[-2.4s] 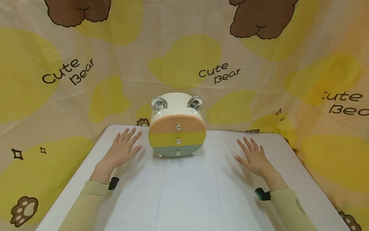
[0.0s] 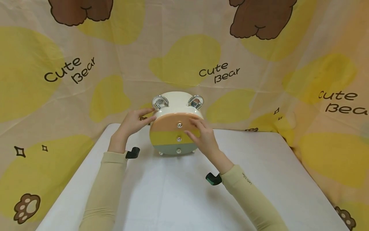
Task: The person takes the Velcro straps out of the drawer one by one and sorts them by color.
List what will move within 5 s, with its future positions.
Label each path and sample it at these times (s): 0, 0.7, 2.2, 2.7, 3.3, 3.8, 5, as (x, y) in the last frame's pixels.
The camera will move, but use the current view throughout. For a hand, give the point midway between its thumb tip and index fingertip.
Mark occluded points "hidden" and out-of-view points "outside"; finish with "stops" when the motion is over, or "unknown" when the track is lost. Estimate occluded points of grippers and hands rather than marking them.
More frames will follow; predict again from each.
orange drawer with silver knob: (179, 123) (178, 123) (178, 124) (178, 126) (179, 128) (179, 131) (180, 137)
right hand: (185, 126) (178, 128) (177, 127) (179, 130) (179, 133) (180, 136) (181, 144)

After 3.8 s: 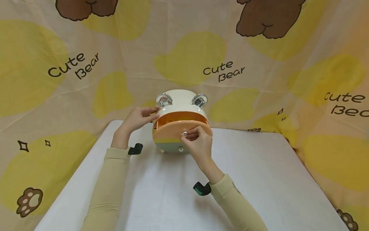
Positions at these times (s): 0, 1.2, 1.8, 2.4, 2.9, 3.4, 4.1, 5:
orange drawer with silver knob: (183, 130) (184, 136) (183, 138) stops
right hand: (183, 135) (184, 143) (184, 147) (183, 151) (184, 151) (184, 153) (201, 150) (213, 130)

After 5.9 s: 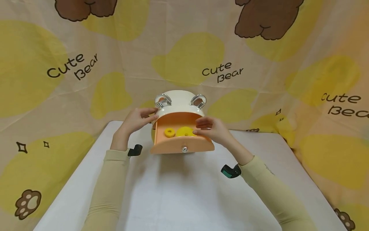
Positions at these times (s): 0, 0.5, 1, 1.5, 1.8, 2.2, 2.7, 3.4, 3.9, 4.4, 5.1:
large yellow Velcro roll: (186, 132) (186, 132) (186, 132) (186, 132) (186, 133) (186, 133) (186, 132) (191, 128) (199, 127) (212, 125) (227, 129)
right hand: (193, 128) (187, 129) (186, 131) (184, 133) (183, 133) (183, 134) (183, 132) (188, 129) (196, 127) (210, 125) (224, 129)

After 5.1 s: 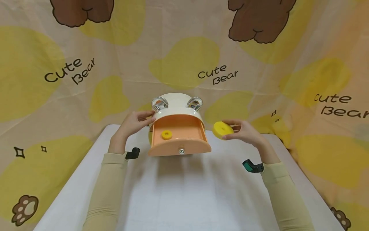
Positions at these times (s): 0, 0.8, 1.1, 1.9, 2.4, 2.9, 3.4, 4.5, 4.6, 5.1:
large yellow Velcro roll: (223, 130) (226, 137) (226, 139) (227, 144) (227, 146) (226, 147) hidden (226, 148) stops
right hand: (220, 130) (222, 138) (224, 139) (225, 144) stops

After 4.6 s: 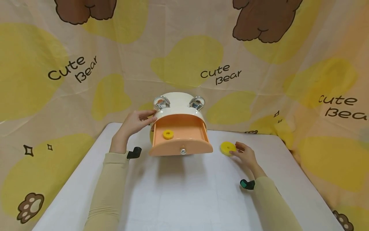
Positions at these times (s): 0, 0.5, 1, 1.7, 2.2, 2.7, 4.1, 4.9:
right hand: (231, 147) (233, 146) (230, 143) (225, 135) (218, 129) (207, 127) (178, 125) (171, 130)

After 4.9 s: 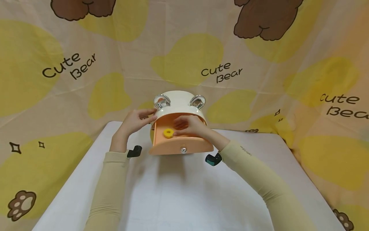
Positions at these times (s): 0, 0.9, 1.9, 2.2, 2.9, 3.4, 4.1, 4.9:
small yellow Velcro roll: (168, 133) (168, 133) (172, 131) (182, 126) (202, 121) (216, 121) (232, 128) (243, 135)
right hand: (171, 129) (165, 132) (169, 132) (179, 128) (199, 123) (213, 123) (229, 129) (240, 136)

